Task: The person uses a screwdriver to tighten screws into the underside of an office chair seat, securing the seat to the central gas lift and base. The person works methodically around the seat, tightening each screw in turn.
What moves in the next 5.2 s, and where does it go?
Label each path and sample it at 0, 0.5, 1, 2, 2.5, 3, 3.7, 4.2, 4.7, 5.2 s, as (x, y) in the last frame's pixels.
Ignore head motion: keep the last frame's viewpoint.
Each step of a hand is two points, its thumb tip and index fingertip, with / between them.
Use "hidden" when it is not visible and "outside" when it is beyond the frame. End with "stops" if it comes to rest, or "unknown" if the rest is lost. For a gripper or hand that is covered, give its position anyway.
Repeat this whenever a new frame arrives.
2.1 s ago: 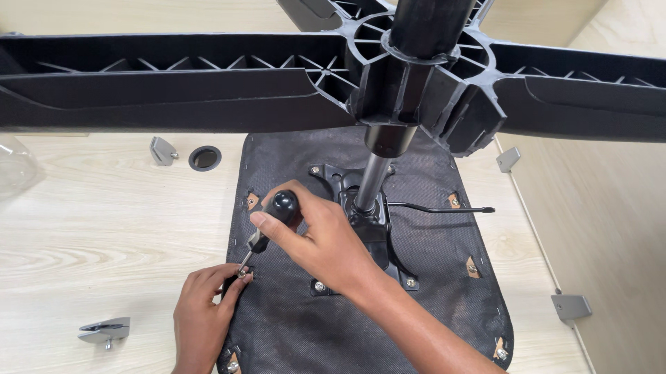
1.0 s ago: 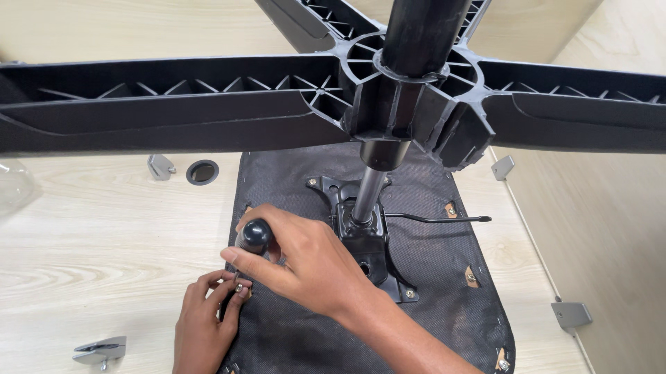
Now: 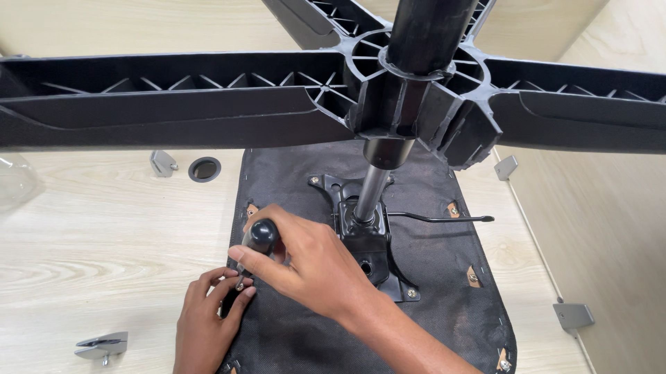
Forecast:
black-handled screwdriver: (259, 242) (241, 235) (217, 246) (193, 254) (193, 251) (201, 251) (197, 248) (200, 240) (198, 244) (202, 252)
left hand: (252, 290)/(245, 282) (248, 287)/(238, 278) (245, 291)/(230, 280) (238, 296)/(229, 283) (247, 294)/(228, 283) (241, 297)/(227, 287) (244, 297)/(221, 291) (244, 299)/(222, 286) (244, 296)/(222, 286) (243, 292)/(225, 286)
right hand: (233, 254)/(254, 244) (215, 248)/(232, 221) (188, 265)/(177, 227) (213, 261)/(158, 232) (162, 276)/(155, 246) (177, 250)/(174, 226) (174, 262)/(173, 236) (184, 250)/(185, 225) (192, 247)/(182, 220) (183, 256)/(177, 226)

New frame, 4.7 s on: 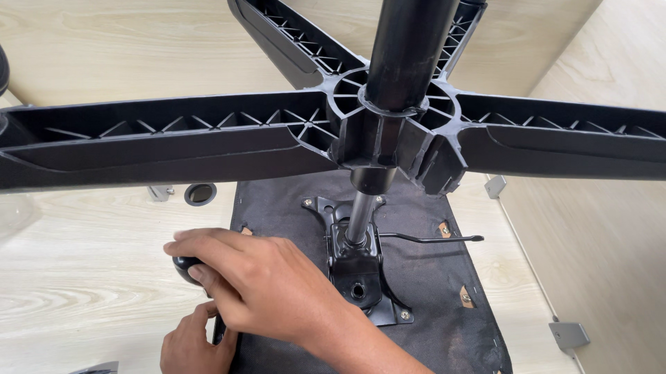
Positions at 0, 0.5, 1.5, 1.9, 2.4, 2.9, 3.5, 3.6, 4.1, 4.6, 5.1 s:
black-handled screwdriver: (191, 271) (195, 278) (200, 269) (200, 284) (199, 288) (199, 275) (200, 285) (200, 294) (199, 293) (195, 286) (199, 285)
right hand: (186, 274)/(177, 249) (177, 283)/(172, 254) (184, 281)/(182, 248) (221, 293)/(162, 255) (194, 291)/(165, 257) (188, 285)/(181, 252) (193, 295)/(170, 258) (207, 307)/(167, 266) (197, 295)/(174, 263) (186, 295)/(173, 262) (183, 293)/(177, 262)

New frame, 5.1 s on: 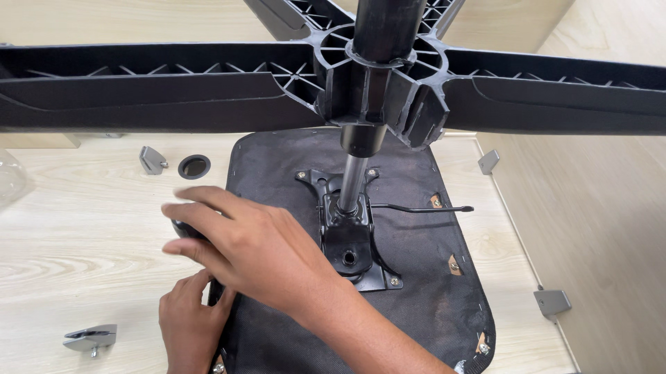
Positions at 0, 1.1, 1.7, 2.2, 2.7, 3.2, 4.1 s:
left hand: (235, 282)/(215, 272) (210, 283)/(210, 270) stops
right hand: (174, 241)/(168, 212) (173, 246)/(168, 219) (177, 248)/(179, 216) (189, 248)/(171, 216) (193, 245)/(171, 214) (181, 242)/(178, 219) (191, 244)/(177, 218)

